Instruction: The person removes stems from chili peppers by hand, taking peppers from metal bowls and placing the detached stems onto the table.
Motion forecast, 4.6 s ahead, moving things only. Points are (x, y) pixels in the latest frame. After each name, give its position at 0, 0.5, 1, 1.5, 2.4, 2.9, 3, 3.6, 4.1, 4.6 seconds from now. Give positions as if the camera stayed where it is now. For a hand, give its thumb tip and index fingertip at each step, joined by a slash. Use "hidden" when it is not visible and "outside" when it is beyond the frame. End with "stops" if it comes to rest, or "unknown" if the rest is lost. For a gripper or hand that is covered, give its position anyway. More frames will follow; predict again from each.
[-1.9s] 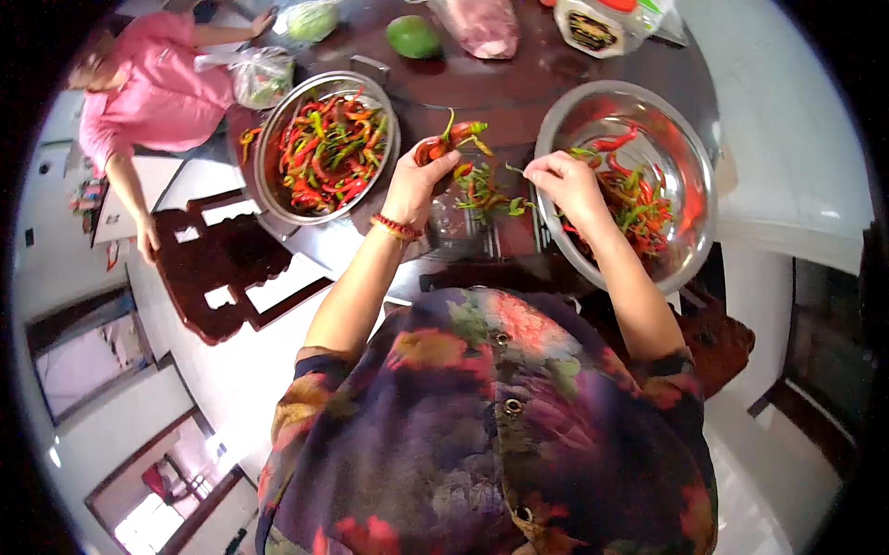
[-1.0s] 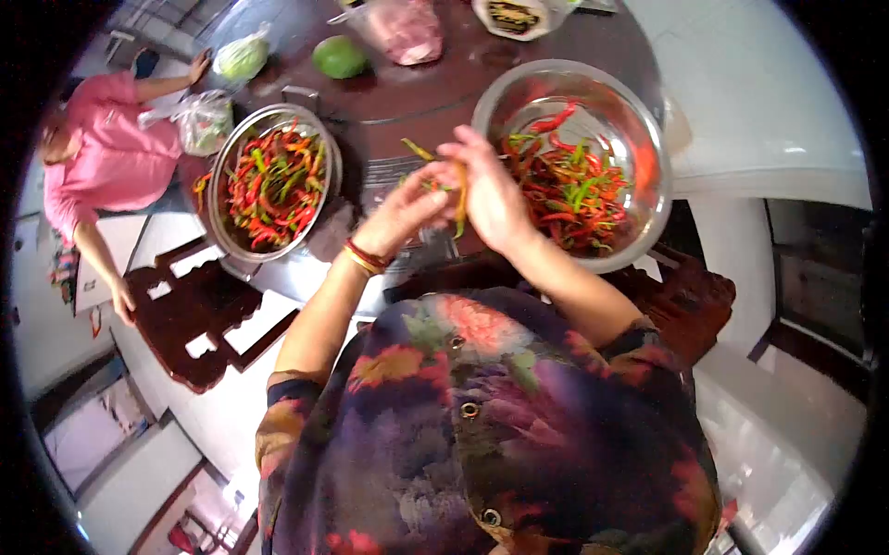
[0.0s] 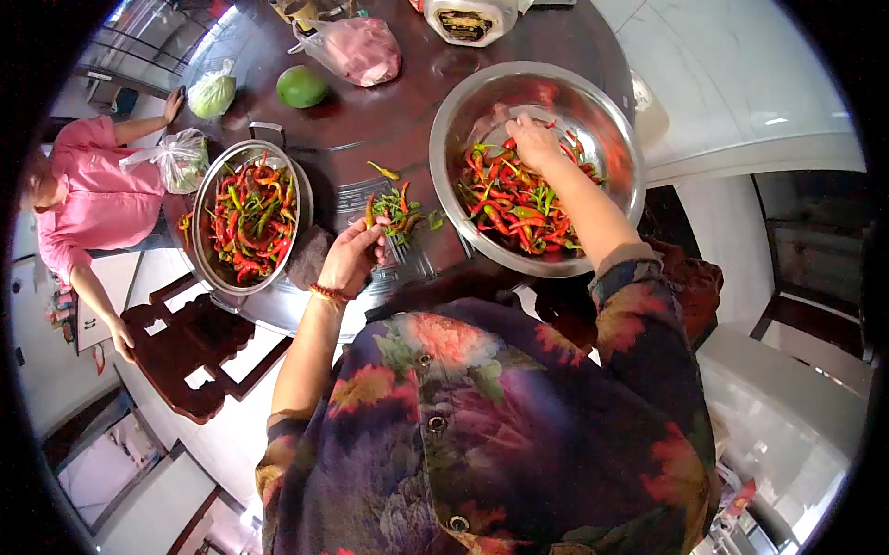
slender yellow-orange chili: (369, 214) (395, 192) (449, 192) (314, 177) hidden hidden hidden hidden hidden hidden
long red chili: (522, 137) (537, 152) (459, 225) (326, 195) hidden hidden hidden hidden hidden hidden
green and orange chili: hidden hidden hidden hidden hidden (558, 143) (563, 143) (538, 182) (409, 197) (409, 227)
curved orange-brown chili: hidden hidden hidden hidden hidden hidden hidden (551, 218) (505, 196) (480, 202)
left hand: (377, 227)/(387, 221) (402, 208)/(416, 207) (458, 209)/(467, 216) (330, 205)/(327, 194) (244, 214)/(231, 203) (286, 200)/(280, 185) (323, 196)/(321, 182) (527, 223)/(518, 211) (409, 218)/(409, 220) (403, 217)/(411, 213)
right hand: (524, 142)/(510, 126) (535, 135)/(530, 133) (478, 189)/(471, 190) (529, 155)/(526, 154) (534, 193)/(531, 156) (561, 150)/(554, 142) (568, 153)/(554, 143) (545, 194)/(535, 190) (510, 176)/(485, 169) (490, 178)/(467, 175)

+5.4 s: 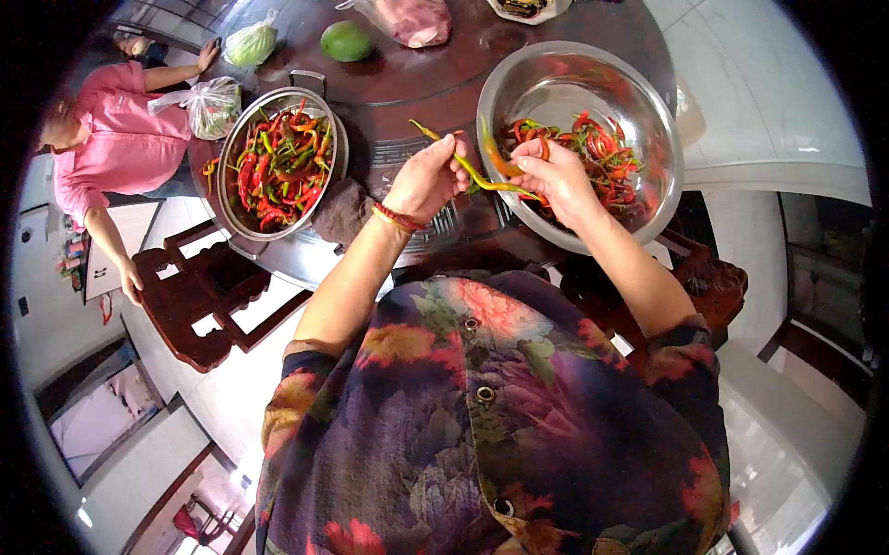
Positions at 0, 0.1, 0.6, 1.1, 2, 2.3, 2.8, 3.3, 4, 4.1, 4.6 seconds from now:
curved orange-brown chili: (501, 164) (494, 172) (468, 189) (458, 179) hidden hidden hidden hidden hidden hidden hidden
thin yellow-green chili: (486, 183) (485, 184) (456, 184) hidden hidden hidden hidden hidden hidden hidden hidden
small orange-red chili: hidden hidden hidden hidden hidden hidden hidden (641, 166) (596, 191) stops
left hand: (447, 134)/(462, 152) (446, 133)/(459, 154) (444, 143)/(451, 152) (438, 143)/(444, 136) (267, 129)/(267, 119) (265, 146)/(255, 134) (312, 129)/(306, 114) (477, 160)/(481, 146) (582, 204)/(574, 196) (583, 205)/(575, 197) (580, 203)/(575, 189)
right hand: (523, 156)/(516, 153) (515, 159)/(508, 159) (463, 204)/(458, 207) (450, 200)/(457, 192) (574, 134)/(573, 127) (576, 145)/(575, 135) (606, 169)/(602, 164) (644, 172)/(634, 168) (604, 182)/(599, 185) (608, 181)/(601, 184) (623, 171)/(605, 172)

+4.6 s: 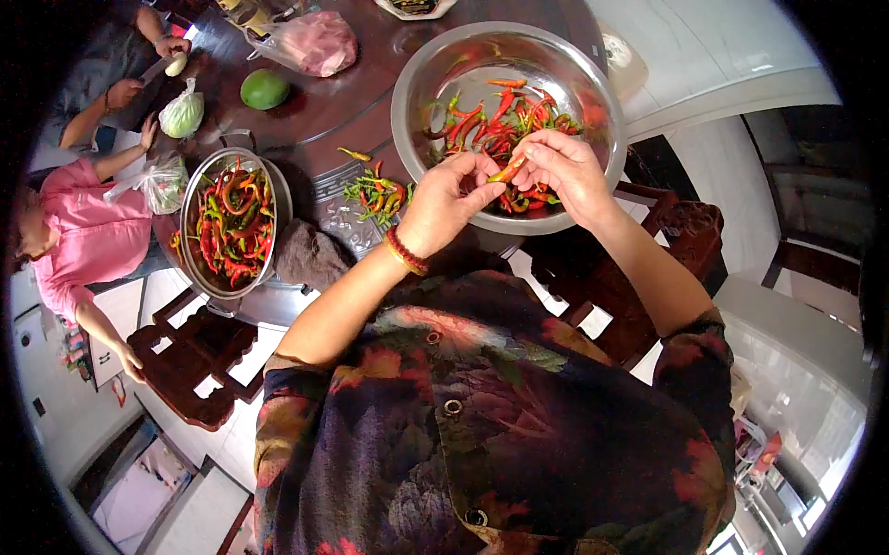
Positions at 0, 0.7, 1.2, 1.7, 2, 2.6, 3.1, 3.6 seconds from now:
small orange-red chili: (510, 171) (515, 179) (493, 190) (227, 197) hidden hidden hidden hidden
left hand: (498, 189)/(491, 176) (504, 194)/(506, 190) (489, 204)/(492, 195) (231, 203)/(233, 202) (175, 261)/(176, 267) (175, 249)/(176, 252) (210, 217)/(213, 213) (331, 187)/(337, 194)
right hand: (533, 142)/(517, 149) (523, 151)/(515, 161) (506, 179)/(502, 180) (530, 149)/(521, 151) (546, 127)/(543, 131) (539, 159)/(538, 131) (543, 163)/(541, 144) (543, 161)/(539, 149)

